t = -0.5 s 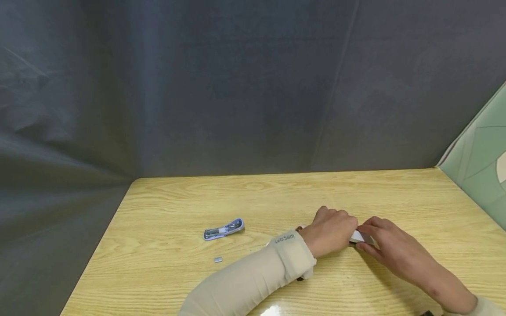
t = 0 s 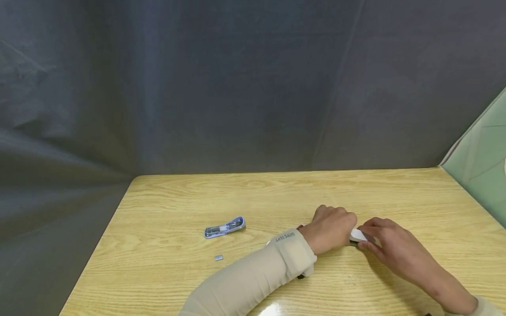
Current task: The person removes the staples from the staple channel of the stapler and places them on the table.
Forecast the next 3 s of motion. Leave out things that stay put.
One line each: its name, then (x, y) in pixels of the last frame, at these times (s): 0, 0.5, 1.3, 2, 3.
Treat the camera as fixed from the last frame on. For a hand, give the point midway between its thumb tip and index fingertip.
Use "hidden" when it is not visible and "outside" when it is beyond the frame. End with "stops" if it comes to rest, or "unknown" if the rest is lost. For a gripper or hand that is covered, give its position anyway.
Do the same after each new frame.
white and grey stapler: (361, 237) (362, 236) (369, 237) (372, 239) (365, 240)
right hand: (363, 241) (367, 241) (380, 238) (388, 228) (374, 233)

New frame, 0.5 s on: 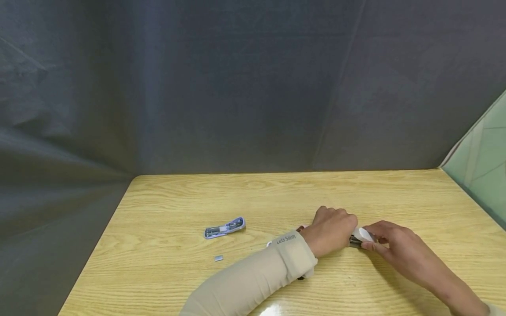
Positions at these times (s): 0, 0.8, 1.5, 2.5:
white and grey stapler: (362, 237) (369, 239) (372, 240) (365, 241)
right hand: (367, 242) (380, 239) (388, 229) (374, 234)

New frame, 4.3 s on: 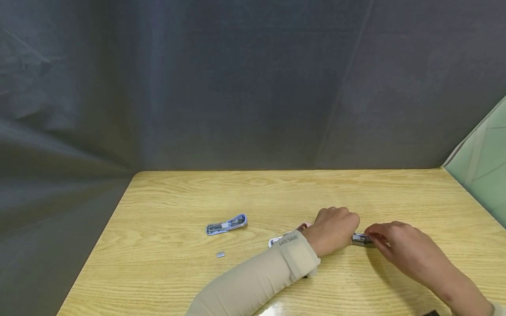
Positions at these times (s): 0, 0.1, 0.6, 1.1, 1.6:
right hand: (373, 239) (372, 239) (369, 238) (364, 240) (362, 237)

